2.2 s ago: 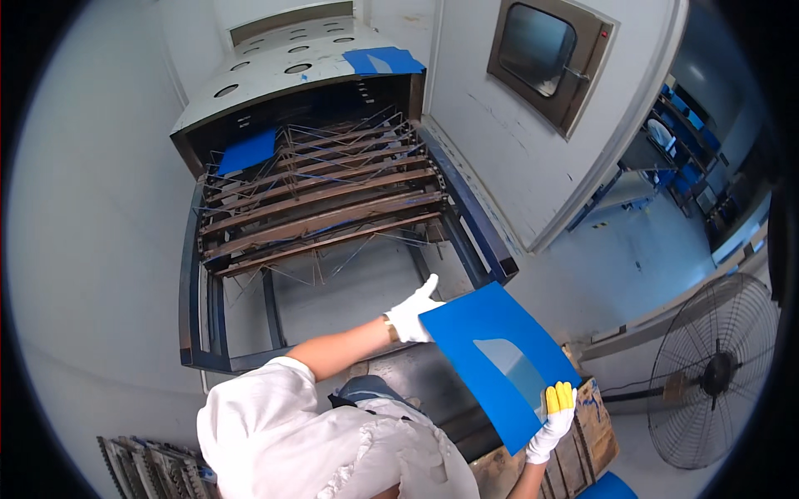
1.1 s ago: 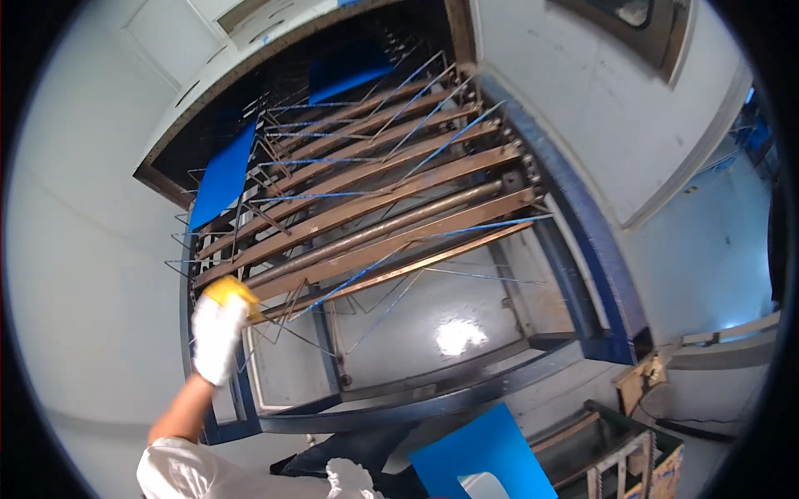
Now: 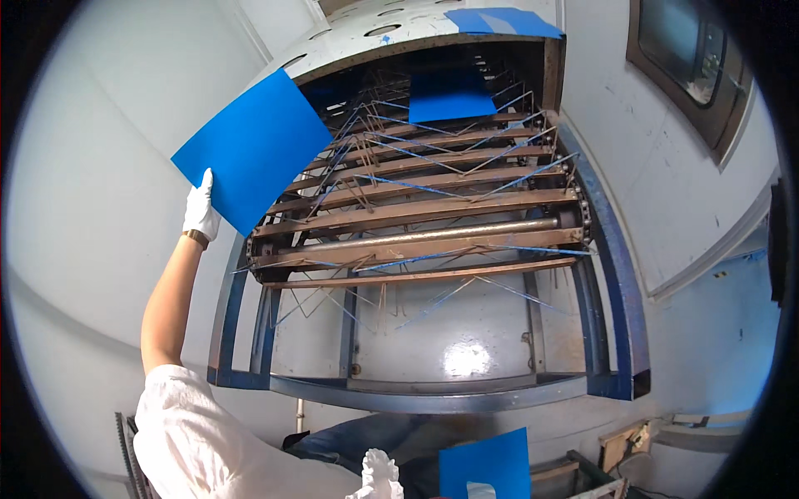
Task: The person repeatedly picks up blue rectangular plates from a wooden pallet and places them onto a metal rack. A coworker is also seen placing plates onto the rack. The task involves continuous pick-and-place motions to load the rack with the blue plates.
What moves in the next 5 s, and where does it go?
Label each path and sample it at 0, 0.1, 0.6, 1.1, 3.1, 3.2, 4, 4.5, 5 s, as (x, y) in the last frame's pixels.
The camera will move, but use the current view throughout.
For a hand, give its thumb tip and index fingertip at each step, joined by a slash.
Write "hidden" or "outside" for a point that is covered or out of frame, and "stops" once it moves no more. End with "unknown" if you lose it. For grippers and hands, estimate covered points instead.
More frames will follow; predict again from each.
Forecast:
blue plate with a gray patch: (484, 474) (490, 478) (570, 421) outside (486, 26) stops
blue rectangular plate: (253, 150) (241, 156) (190, 187) (198, 202) hidden hidden hidden hidden hidden
blue rectangular plate: (449, 96) (449, 96) (449, 96) (449, 96) (449, 96) (449, 96) (449, 96) (449, 96) (469, 162)
left hand: (208, 170)/(215, 169) (201, 177)/(210, 174) (158, 229)/(177, 219) (169, 262)/(185, 252) (490, 424)/(499, 419) (491, 414)/(499, 409) (471, 348)/(475, 345) (387, 353)/(390, 353) (322, 347)/(328, 346)
right hand: outside outside (586, 494)/(602, 474) (519, 33)/(522, 35) unknown

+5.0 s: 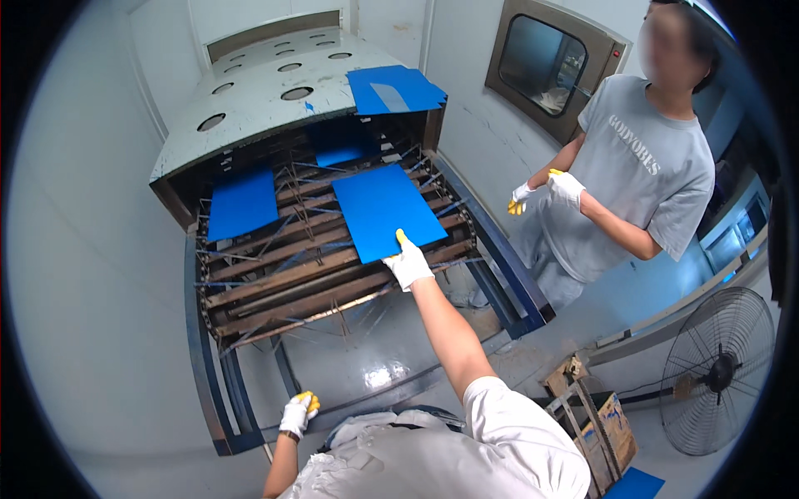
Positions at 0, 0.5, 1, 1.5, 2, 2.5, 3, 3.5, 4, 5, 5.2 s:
blue rectangular plate: (387, 211) (386, 292) (561, 389) (646, 481) (635, 495) outside outside hidden hidden hidden hidden
blue rectangular plate: (242, 203) (242, 203) (242, 203) (242, 203) (242, 203) (242, 203) (242, 203) (242, 203) (251, 260) (493, 393) (567, 425)
left hand: (309, 396)/(311, 393) (356, 286)/(384, 282) (514, 348)/(531, 356) (515, 407)/(516, 415) (508, 406)/(511, 414) (478, 409)/(481, 416) (416, 404)/(424, 409) (318, 389)/(333, 389) (283, 369)/(295, 369) (460, 371)/(472, 371) (482, 404)/(488, 412)
right hand: (402, 234)/(392, 234) (456, 322)/(453, 305) (560, 429)/(564, 417) outside outside outside (525, 469)/(515, 470) (317, 359)/(306, 354) (251, 304)/(257, 302) (529, 447)/(531, 431) (553, 465)/(552, 463)

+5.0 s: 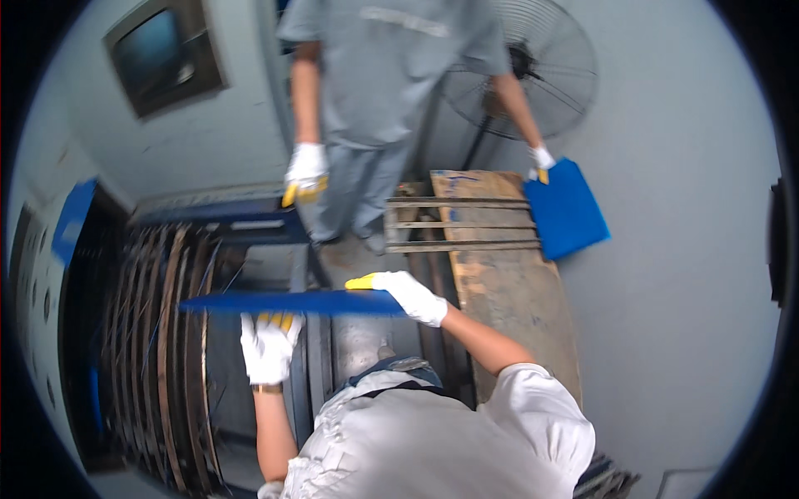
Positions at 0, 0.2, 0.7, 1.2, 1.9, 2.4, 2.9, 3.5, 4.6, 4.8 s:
blue rectangular plate: (295, 303) (381, 247) (569, 206) (562, 204) (557, 204) (555, 211) stops
blue rectangular plate: (95, 397) (95, 397) (95, 397) (95, 397) (95, 397) (95, 397) (95, 397) (95, 397) (130, 406) (130, 411)
left hand: (267, 319)/(277, 307) (313, 315)/(329, 312) (342, 322)/(353, 322) (348, 332)/(358, 332) (343, 337)/(354, 338) (356, 345)/(366, 346) (328, 365)/(337, 361) (261, 387)/(264, 379) (250, 457)/(252, 444) (247, 463)/(248, 452)
right hand: (373, 297)/(360, 286) (436, 274)/(436, 274) (562, 244)/(561, 246) (563, 240)/(562, 247) (564, 242)/(562, 245) (514, 266)/(510, 278) (353, 303)/(343, 327) (276, 397)/(270, 406) (140, 425)/(144, 431) (133, 435)/(134, 432)

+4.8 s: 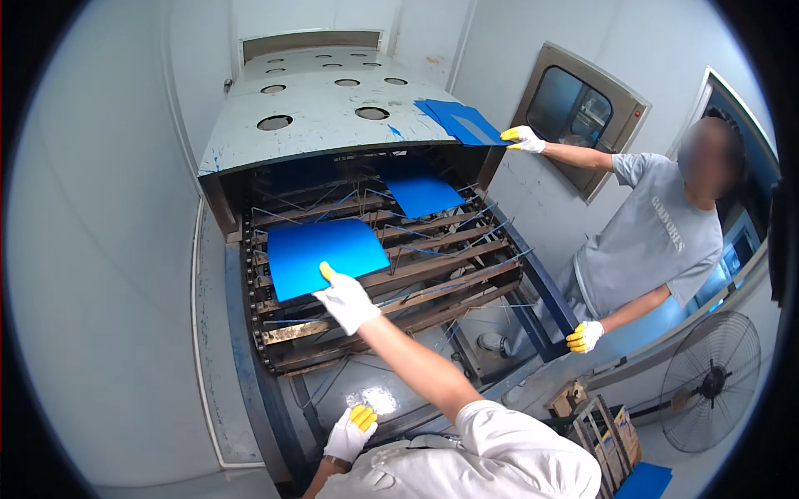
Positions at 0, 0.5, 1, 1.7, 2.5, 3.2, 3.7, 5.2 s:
blue rectangular plate: (326, 257) (426, 373) (570, 396) (649, 487) (638, 492) (638, 492) (638, 492) hidden
left hand: (348, 411)/(363, 409) (385, 349)/(409, 337) (543, 398)/(550, 398) (526, 423)/(529, 433) (515, 436)/(516, 446) (491, 441)/(498, 448) (474, 439)/(480, 443) (408, 425)/(411, 420)
right hand: (322, 280)/(324, 279) (498, 389)/(490, 375) (592, 440)/(595, 431) outside outside (533, 458)/(520, 462) (493, 473)/(494, 475) (485, 441)/(482, 444)

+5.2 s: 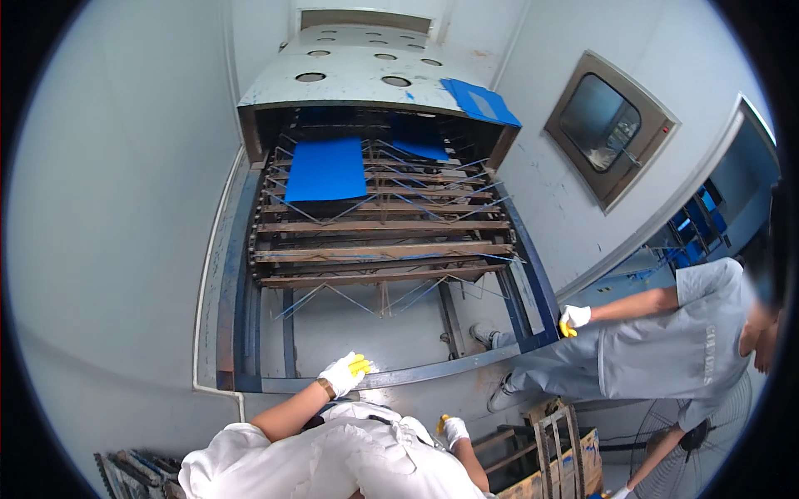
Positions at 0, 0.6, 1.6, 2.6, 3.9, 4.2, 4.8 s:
blue rectangular plate: (326, 170) (326, 170) (373, 188) (585, 463) outside stops
left hand: (361, 364)/(367, 362) (336, 350)/(344, 351) (319, 295)/(331, 298) (481, 416)/(481, 425) (455, 426)/(455, 434) (450, 424)/(452, 432) (423, 410)/(431, 416)
right hand: (442, 418)/(438, 422) (396, 334)/(387, 335) (397, 257)/(398, 248) (551, 496)/(543, 496) outside (508, 489)/(497, 488) (456, 470)/(455, 472)

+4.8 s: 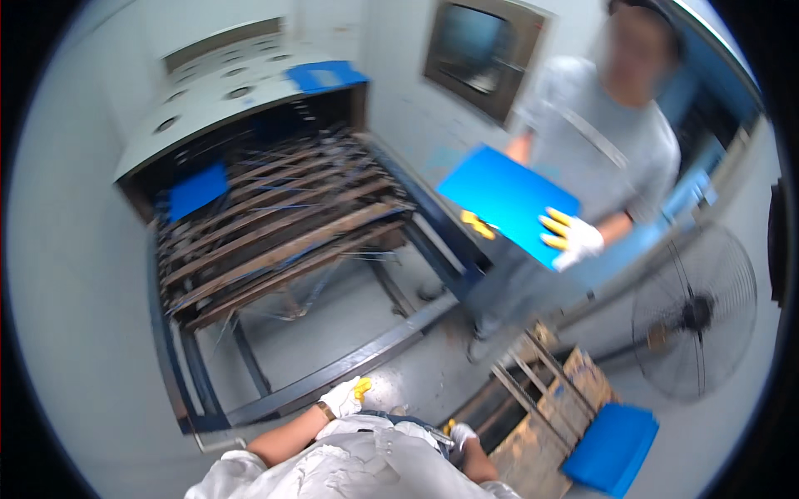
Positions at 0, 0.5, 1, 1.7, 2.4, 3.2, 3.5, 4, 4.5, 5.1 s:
blue rectangular plate: (198, 191) (198, 191) (198, 191) (198, 191) (198, 191) (198, 191) (198, 191) (196, 205) (273, 290) (455, 340)
left hand: (355, 378)/(366, 382) (336, 377)/(341, 369) (331, 364)/(336, 364) (322, 360)/(329, 359) (299, 353)/(310, 352) (267, 356)/(272, 350) (262, 355)/(268, 350) (243, 344)/(253, 342) (232, 237)/(265, 235) (402, 320)/(420, 336)
right hand: (442, 432)/(444, 434) (413, 408)/(413, 411) (410, 420)/(413, 420) (403, 420)/(406, 421) (384, 415)/(388, 416) (328, 350)/(331, 349) (214, 272)/(212, 277) (196, 238)/(200, 235) (332, 296)/(324, 283) (476, 402)/(479, 396)

